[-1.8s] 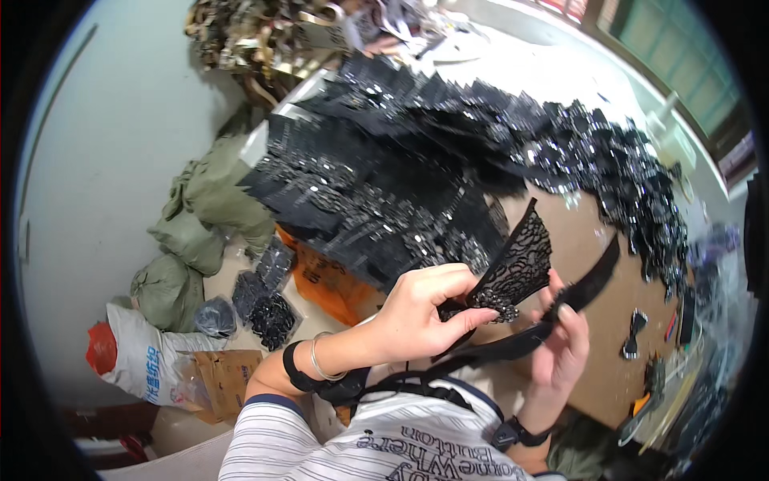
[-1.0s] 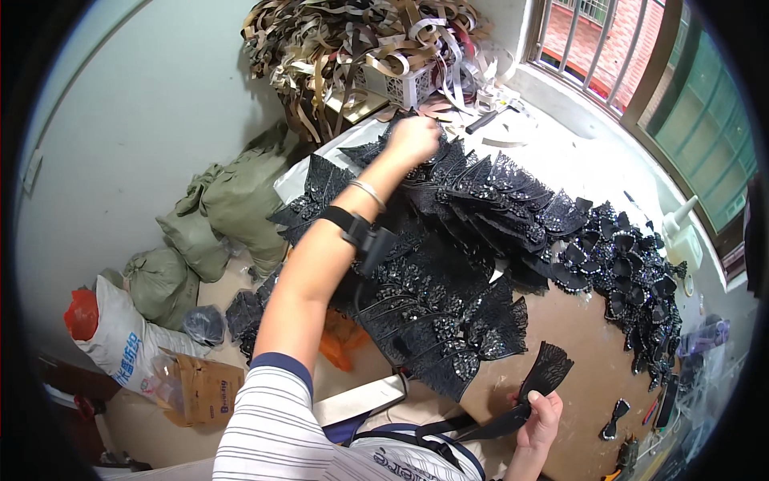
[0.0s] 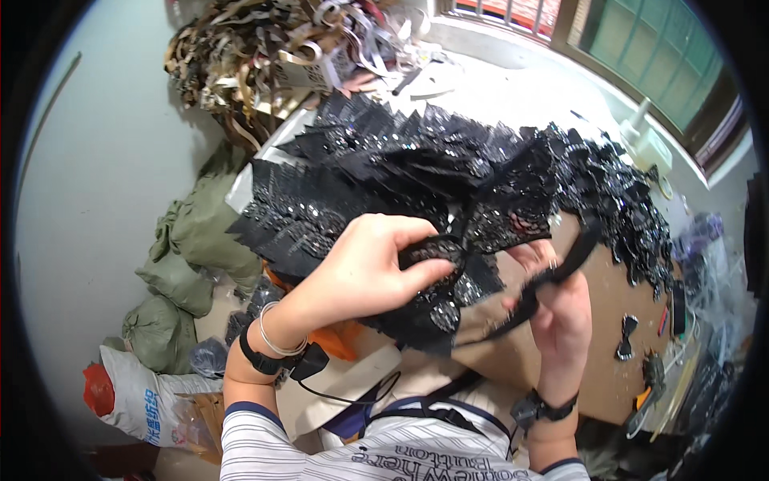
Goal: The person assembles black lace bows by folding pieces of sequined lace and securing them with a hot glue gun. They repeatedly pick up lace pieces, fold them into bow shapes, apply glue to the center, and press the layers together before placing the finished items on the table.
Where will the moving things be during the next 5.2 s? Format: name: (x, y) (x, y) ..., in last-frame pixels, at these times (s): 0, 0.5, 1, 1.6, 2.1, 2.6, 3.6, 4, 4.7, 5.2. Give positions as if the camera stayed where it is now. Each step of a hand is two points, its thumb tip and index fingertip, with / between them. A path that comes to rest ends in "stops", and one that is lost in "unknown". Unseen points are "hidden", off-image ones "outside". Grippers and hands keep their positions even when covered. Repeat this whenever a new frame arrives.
black sequined lace bow: (535, 292) (568, 314) (584, 319) (538, 418) (556, 330) (563, 352) (548, 319) (546, 318) (571, 318) (618, 334)
black sequined lace bow: (463, 240) (547, 324) (542, 316) (500, 341) (543, 347) (570, 349) (343, 137) hidden hidden hidden
black sequined lace bow: hidden hidden hidden hidden hidden hidden hidden (366, 109) (539, 323) (586, 349)
left hand: (442, 269)/(435, 256) (524, 351)/(539, 307) (501, 330)/(526, 289) (483, 319)/(505, 319) (527, 377)/(532, 342) (552, 362)/(555, 339) (346, 146)/(340, 131) (356, 129)/(354, 110) (507, 317)/(541, 266) (529, 352)/(545, 324)
right hand: (542, 290)/(529, 268) (525, 311)/(522, 290) (594, 318)/(587, 297) (560, 405)/(536, 390) (538, 329)/(534, 314) (523, 343)/(527, 315) (553, 313)/(540, 313) (553, 315)/(537, 297) (555, 302)/(535, 286) (611, 343)/(608, 327)

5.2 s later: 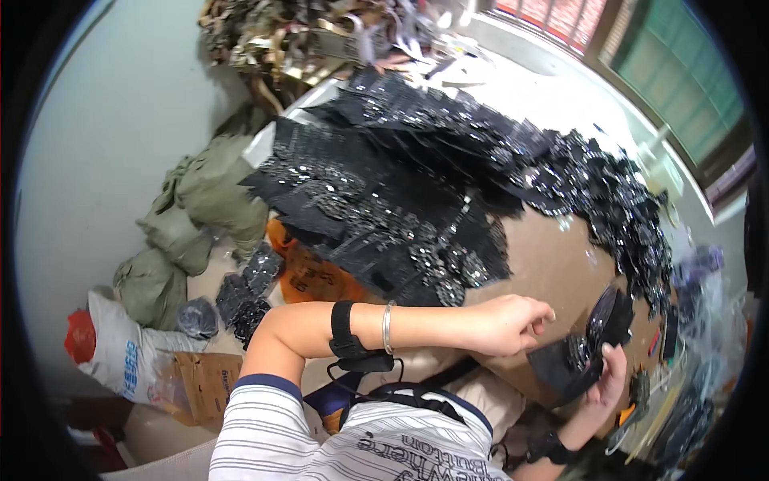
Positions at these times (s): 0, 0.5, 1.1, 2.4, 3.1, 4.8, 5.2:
black sequined lace bow: (615, 339) (619, 358) (609, 333) (608, 356) (603, 329) (525, 389) (527, 364)
black sequined lace bow: (583, 349) (591, 328) stops
black sequined lace bow: hidden (378, 101) (419, 89) (593, 336) (598, 330) stops
black sequined lace bow: hidden hidden hidden hidden hidden (469, 264) (517, 289)
left hand: (529, 340)/(547, 315) (379, 105)/(380, 95) (415, 109)/(410, 99) (499, 368)/(506, 351) (346, 205)/(327, 182) (465, 290)/(459, 258) (508, 351)/(521, 283)
right hand: (607, 347)/(605, 332) (627, 350)/(635, 334) (613, 333)/(606, 301) (610, 343)/(614, 328) (614, 328)/(610, 313) (537, 370)/(521, 344) (539, 356)/(531, 338)

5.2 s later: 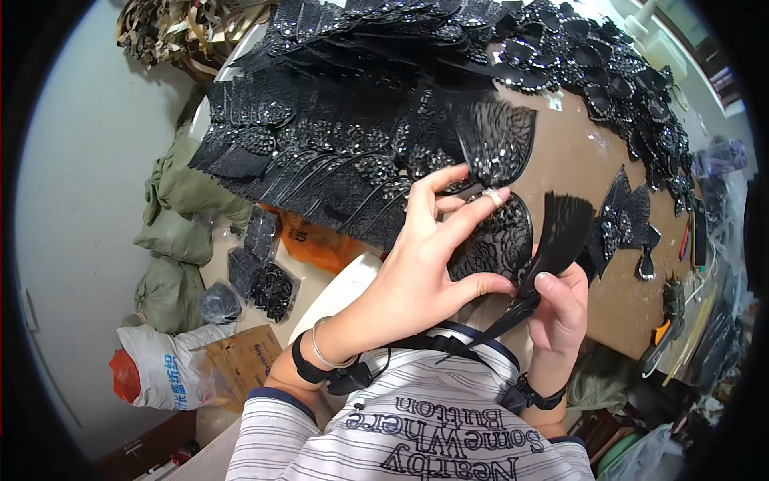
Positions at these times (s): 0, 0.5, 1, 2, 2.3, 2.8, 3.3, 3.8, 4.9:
black sequined lace bow: (531, 289) (555, 341) (567, 326) (624, 306) (621, 311) (617, 306) (613, 313) (525, 305) outside
black sequined lace bow: (495, 190) (528, 274) (561, 267) (518, 223) stops
left hand: (500, 276)/(497, 181) (512, 246)/(524, 232) (546, 264)/(567, 246) (578, 343)/(594, 303) (564, 367)/(584, 361) (554, 366)/(582, 354) (566, 354)/(595, 307) (500, 326)/(502, 305) (277, 31)/(269, 29)
right hand: (545, 277)/(531, 252) (557, 333)/(551, 322) (568, 329)/(564, 314) (621, 312)/(621, 293) (627, 317)/(629, 300) (621, 312)/(622, 289) (609, 315)/(612, 296) (541, 308)/(538, 291) outside

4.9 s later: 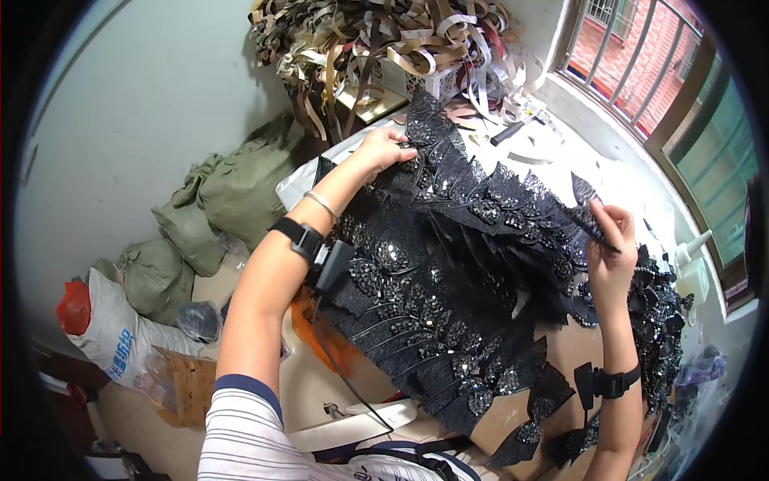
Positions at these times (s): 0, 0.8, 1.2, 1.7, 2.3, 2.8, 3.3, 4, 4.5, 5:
black sequined lace bow: (601, 226) (540, 378) (564, 396) (573, 424) (503, 450) outside (529, 479) outside outside outside
black sequined lace bow: (415, 147) (518, 276) (557, 324) (563, 381) (488, 416) (472, 453) (496, 475) (513, 467) stops
left hand: (419, 155)/(408, 142) (490, 323)/(515, 247) (535, 382)/(565, 274) (540, 431)/(585, 339) (472, 446)/(495, 384) (459, 468)/(484, 422) (490, 478)/(520, 446) (511, 480)/(541, 443) outside/(544, 441) outside/(537, 449)
right hand: (595, 238)/(597, 204) (550, 366)/(541, 345) (536, 400)/(537, 375) (574, 419)/(558, 395) (503, 443)/(485, 433) outside/(499, 478) (531, 475)/(526, 464) outside/(540, 474) outside/(553, 470) outside/(543, 469)

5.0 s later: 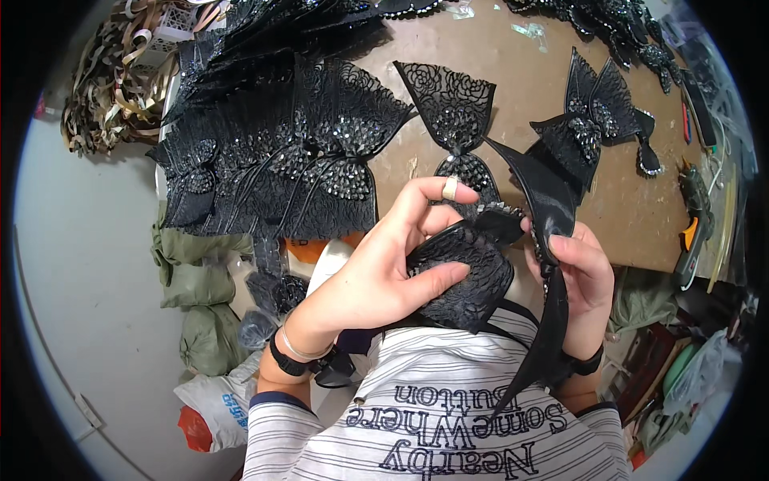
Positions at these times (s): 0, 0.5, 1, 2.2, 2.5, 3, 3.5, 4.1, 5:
black sequined lace bow: (550, 267) (538, 316) (617, 279) (414, 276) (443, 218) outside (257, 13) hidden hidden
black sequined lace bow: (478, 247) (452, 262) (491, 123) (481, 158) (479, 166) stops
black sequined lace bow: hidden hidden hidden hidden hidden hidden (194, 73) (150, 94) (188, 74)
left hand: (465, 277)/(469, 194) (428, 289)/(449, 219) (473, 199)/(468, 121) (429, 304)/(418, 287) (299, 320)/(310, 261) (168, 94)/(170, 89) (207, 83)/(192, 79) (140, 80)/(151, 86) (198, 87)/(186, 81)
right hand: (569, 245)/(528, 223) (542, 290)/(504, 260) (636, 252)/(621, 228) (432, 267)/(430, 231) (499, 118)/(503, 12) outside (288, 64)/(248, 27) (292, 64)/(252, 31) (319, 53)/(270, 43)

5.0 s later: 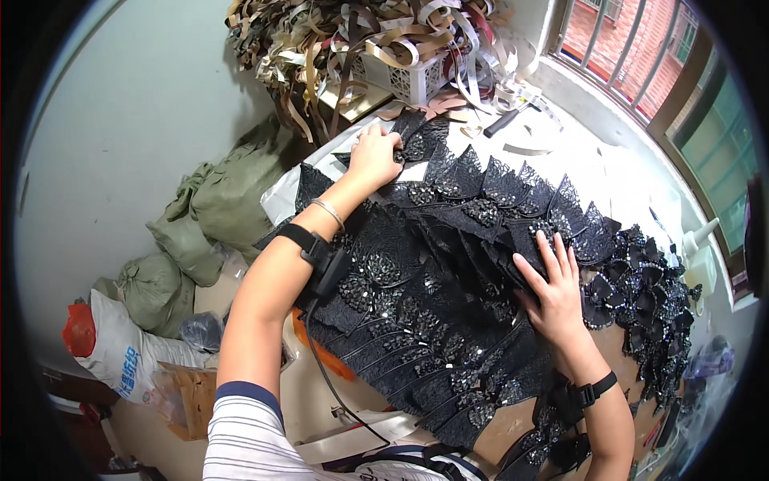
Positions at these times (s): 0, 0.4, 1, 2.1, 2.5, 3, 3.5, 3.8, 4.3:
black sequined lace bow: (401, 142) (357, 132) (438, 133) outside outside outside outside (572, 477) outside
stack of black lace bows: (487, 228) (487, 228) (496, 199) (512, 195) stops
hot glue gun with orange trigger: outside outside outside outside outside (621, 480) outside outside outside
left hand: (397, 165)/(393, 144) (370, 145)/(361, 140) (441, 144)/(428, 135) outside outside outside outside/(555, 479) (562, 477)/(556, 476) outside
right hand: (525, 293)/(517, 258) (523, 292)/(516, 260) (528, 258)/(516, 227) (575, 473)/(563, 477) outside outside outside outside outside

